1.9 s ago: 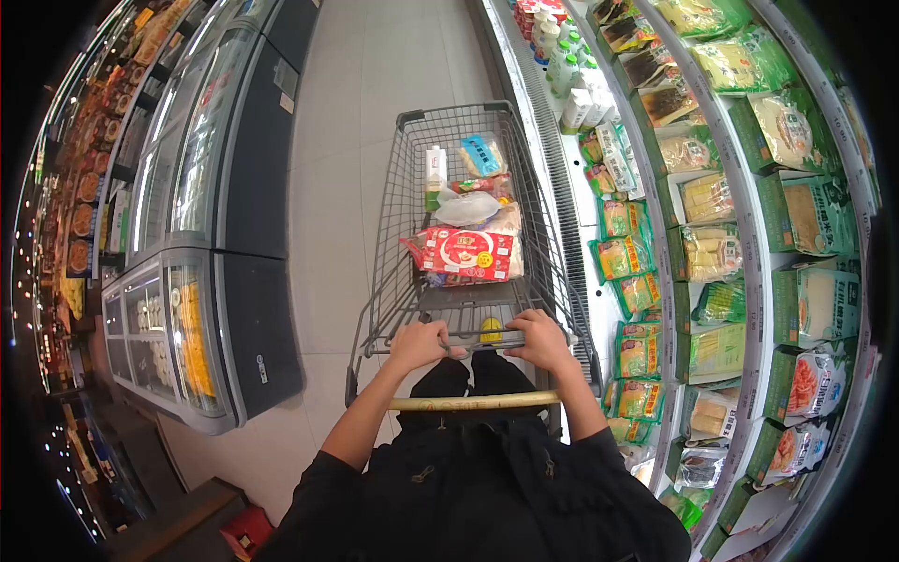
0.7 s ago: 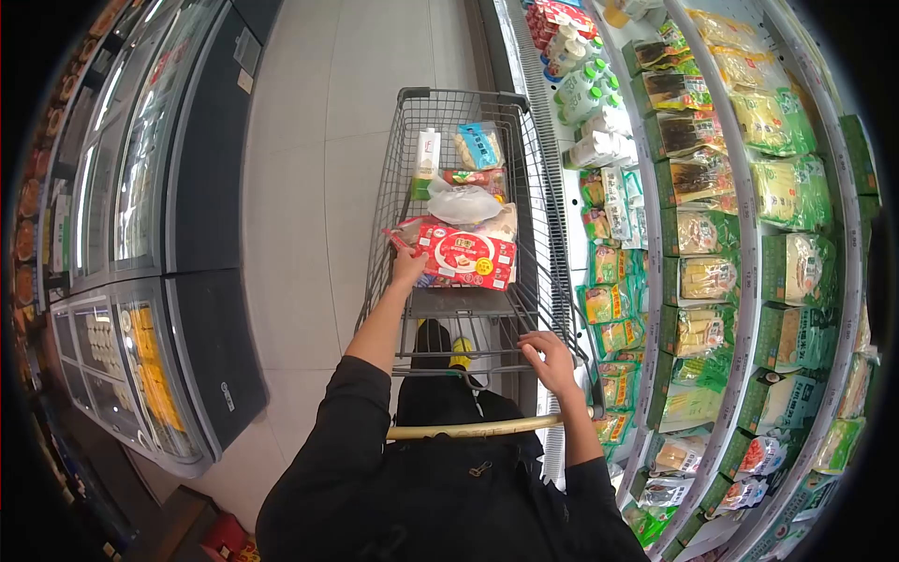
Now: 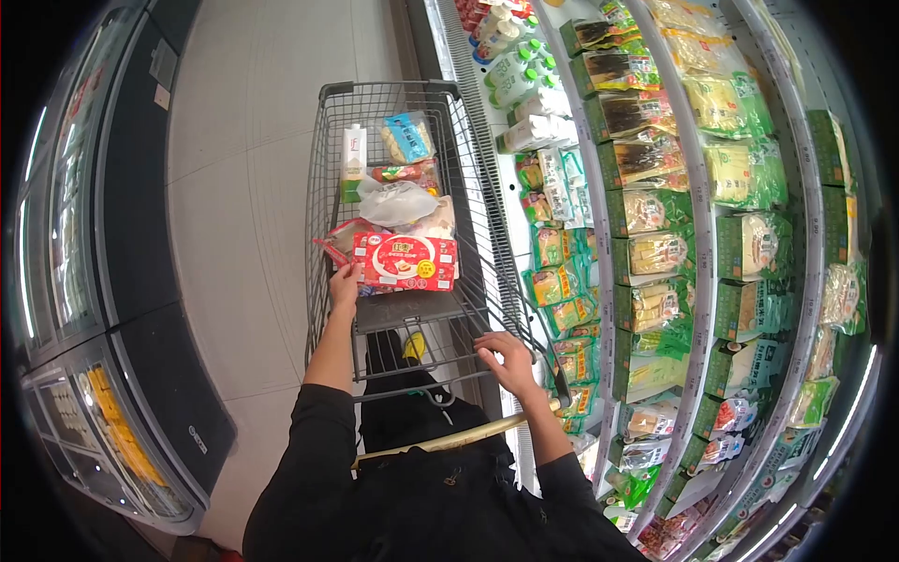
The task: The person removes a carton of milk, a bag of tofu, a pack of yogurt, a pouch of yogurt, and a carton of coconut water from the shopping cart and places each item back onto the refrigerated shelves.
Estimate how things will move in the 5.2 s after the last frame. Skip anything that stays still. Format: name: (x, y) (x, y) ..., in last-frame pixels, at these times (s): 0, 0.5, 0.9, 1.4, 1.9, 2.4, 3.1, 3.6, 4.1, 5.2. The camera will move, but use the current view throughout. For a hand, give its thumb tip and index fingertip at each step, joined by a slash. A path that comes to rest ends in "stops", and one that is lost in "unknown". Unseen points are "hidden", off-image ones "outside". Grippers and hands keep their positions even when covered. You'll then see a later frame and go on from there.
metal shopping cart: (405, 264) (401, 261) (397, 266) (393, 266) (397, 264) (399, 260) (394, 252) (395, 248) (392, 237) (380, 195)
red yogurt multipack: (405, 261) (404, 256) (402, 256) (411, 250) (390, 210) (357, 164) (323, 85) stops
left hand: (359, 264)/(358, 265) (357, 287)/(357, 286) (366, 280)/(356, 286) (384, 283)/(377, 279) (348, 233)/(335, 222) (349, 188)/(344, 190) (378, 216)/(371, 211) (371, 287)/(364, 276) (365, 285)/(359, 281) (353, 262)/(340, 276)
right hand: (479, 351)/(481, 348) (473, 346)/(477, 344) (468, 348)/(472, 349) (467, 343)/(475, 349) (468, 335)/(476, 341) (468, 333)/(476, 339) (464, 328)/(472, 333) (464, 315)/(471, 322) (451, 303)/(457, 301) (444, 256)/(451, 259)

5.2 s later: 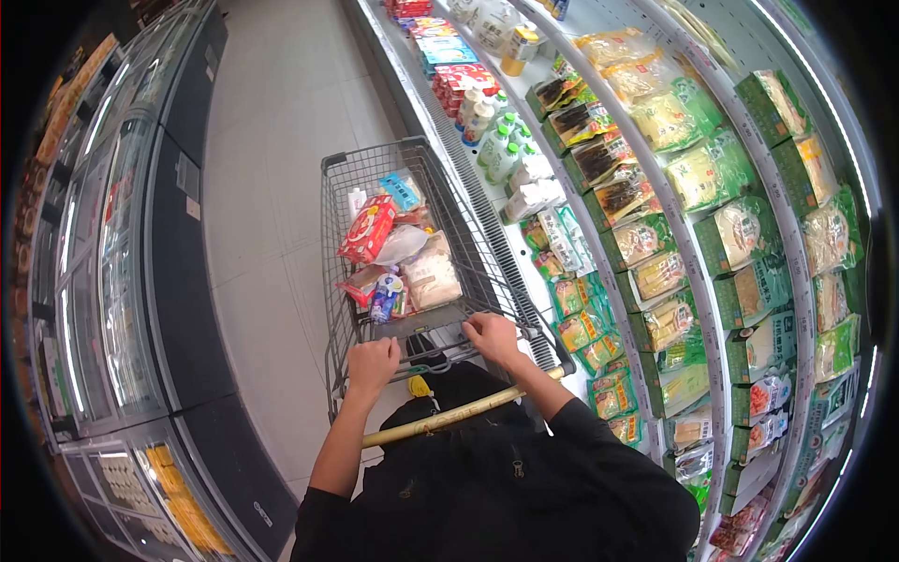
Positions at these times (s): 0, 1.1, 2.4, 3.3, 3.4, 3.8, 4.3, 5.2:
metal shopping cart: (407, 287) (386, 188) (349, 115) (347, 83) (347, 78) (346, 67) (341, 57) (330, 48)
red yogurt multipack: (368, 229) (368, 229) (368, 229) (368, 229) (368, 229) (368, 229) (368, 229) (319, 70)
left hand: (395, 341)/(387, 353) (341, 216)/(336, 232) (327, 123)/(319, 134) (320, 85)/(313, 93) (321, 81)/(314, 88) (322, 69)/(315, 76) (320, 57)/(317, 64) (313, 74)/(314, 82)
right hand: (466, 325)/(472, 327) (423, 207)/(430, 213) (391, 122)/(396, 126) (366, 87)/(372, 94) (365, 80)/(371, 87) (361, 62)/(366, 69) (359, 54)/(364, 58) (340, 52)/(341, 53)

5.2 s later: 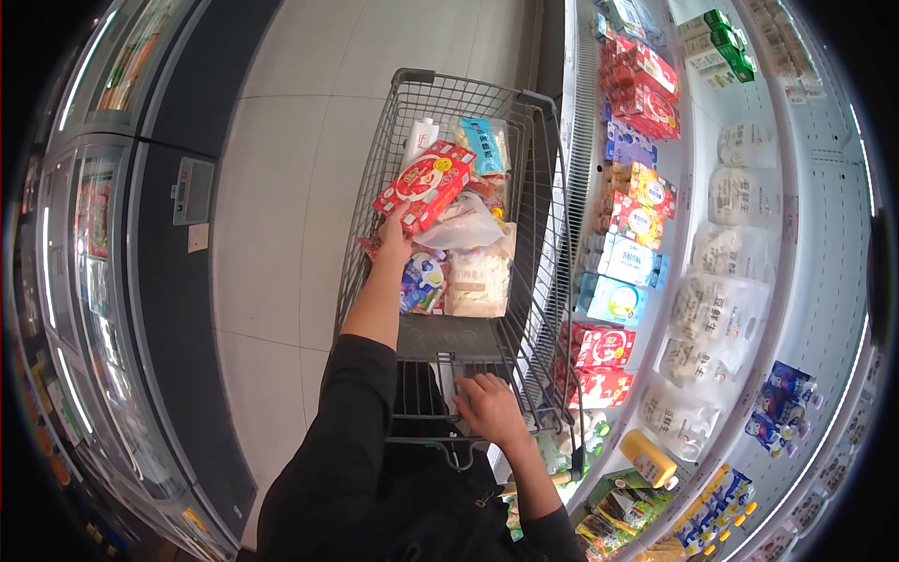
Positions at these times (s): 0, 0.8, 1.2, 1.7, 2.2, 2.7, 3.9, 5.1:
metal shopping cart: (455, 288) (453, 217) stops
red yogurt multipack: (426, 184) (534, 282) (551, 366) (592, 444) (605, 483) (650, 498) (615, 433) (638, 435)
left hand: (408, 201)/(406, 204) (445, 307)/(442, 254) (451, 377)/(455, 297) outside/(504, 426) outside/(669, 494) outside/(624, 474) (555, 475)/(575, 413) (631, 442)/(629, 410)
right hand: (458, 399)/(461, 383) (650, 372)/(634, 320) (635, 412)/(652, 367) (639, 445)/(652, 399) (602, 439)/(554, 433) (585, 502)/(553, 526) (680, 453)/(672, 423) (648, 446)/(642, 423)

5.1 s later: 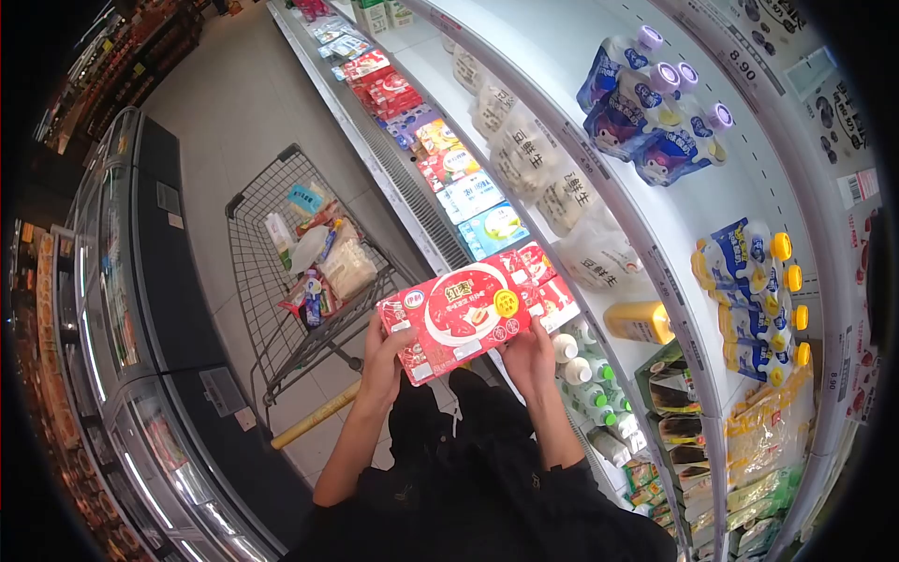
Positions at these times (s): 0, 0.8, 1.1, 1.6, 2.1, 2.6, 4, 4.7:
metal shopping cart: (323, 281) (323, 281) (323, 281) (323, 281) (323, 281) (325, 282) (316, 266) (320, 254)
red yogurt multipack: (457, 318) (516, 333) (500, 312) (526, 274) (525, 273) (536, 259) stops
left hand: (411, 329)/(405, 305) (503, 342)/(479, 323) (490, 315)/(468, 302) (510, 272)/(499, 263) (506, 295)/(498, 284) (416, 393)/(414, 385) (289, 376)/(289, 379) (252, 307)/(247, 303)
right hand: (538, 316)/(515, 301) (543, 336)/(538, 325) (517, 336)/(511, 330) (505, 387)/(494, 386) (505, 378)/(494, 379) (395, 351)/(393, 345) (333, 328)/(342, 295) (284, 272)/(284, 255)

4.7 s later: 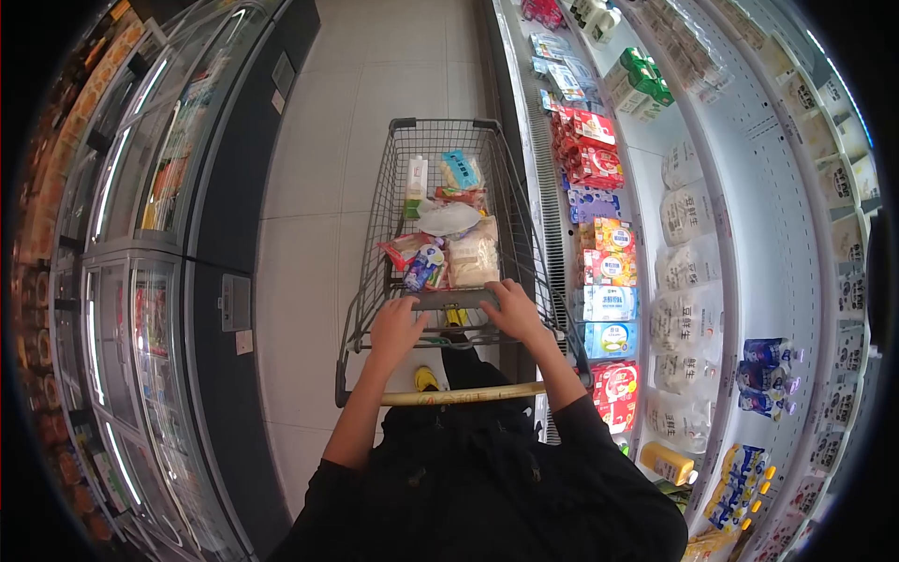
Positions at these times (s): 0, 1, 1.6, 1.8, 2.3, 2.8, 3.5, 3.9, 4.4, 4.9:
metal shopping cart: (449, 259) (449, 219) (449, 179) (448, 175) (449, 159) (452, 144) (450, 134) stops
white plastic bag of tofu: (448, 219) (448, 219) (448, 219) (448, 219) (448, 219) (448, 219) (448, 219) (448, 121) (443, 130) (451, 115)
left hand: (425, 314)/(415, 302) (428, 258)/(419, 248) (424, 199)/(420, 196) (423, 196)/(419, 190) (420, 176)/(421, 172) (427, 153)/(428, 151) (431, 146)/(431, 143) (431, 149)/(431, 146) stops
right hand: (485, 304)/(490, 286) (487, 242)/(493, 233) (494, 194)/(500, 189) (493, 190)/(500, 186) (488, 173)/(495, 169) (490, 152)/(493, 152) (473, 110)/(482, 117) (470, 97)/(475, 102) (469, 110)/(472, 110) (468, 91)/(465, 85)

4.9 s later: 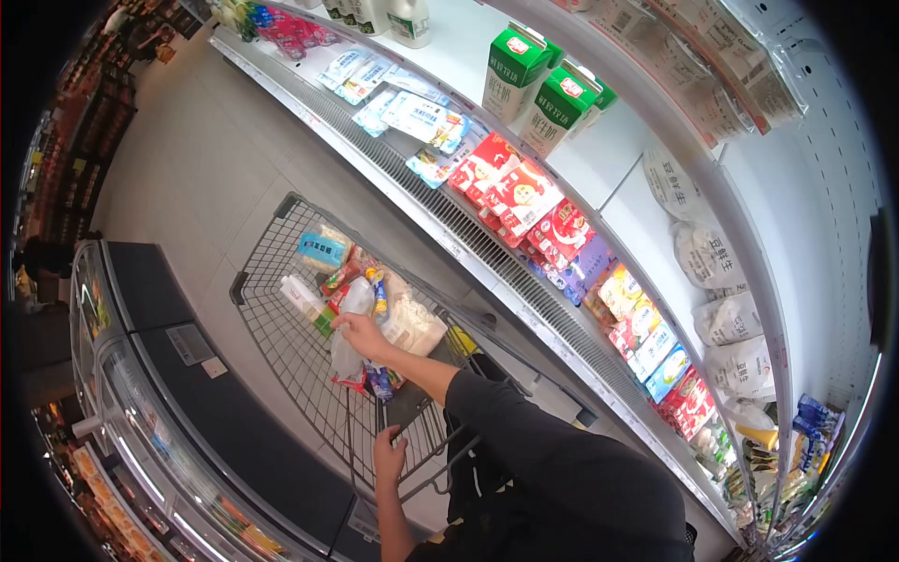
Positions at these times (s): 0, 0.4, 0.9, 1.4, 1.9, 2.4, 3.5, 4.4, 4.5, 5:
white plastic bag of tofu: (351, 326) (349, 365) (385, 359) (368, 351) (453, 356) (479, 357) (487, 369) (468, 363) (474, 367) (550, 348)
left hand: (404, 440)/(398, 428) (303, 455)/(328, 419) (355, 492)/(320, 452) (339, 552)/(284, 515) outside outside outside (370, 533)/(384, 490) (388, 539)/(404, 497) (535, 496)/(540, 456)
right hand: (345, 330)/(333, 323) (321, 443)/(303, 446) (439, 487)/(424, 482) (416, 500)/(406, 469) outside/(341, 546) (398, 554)/outside outside (435, 523)/(444, 488) (463, 515)/(472, 485) (626, 450)/(619, 425)

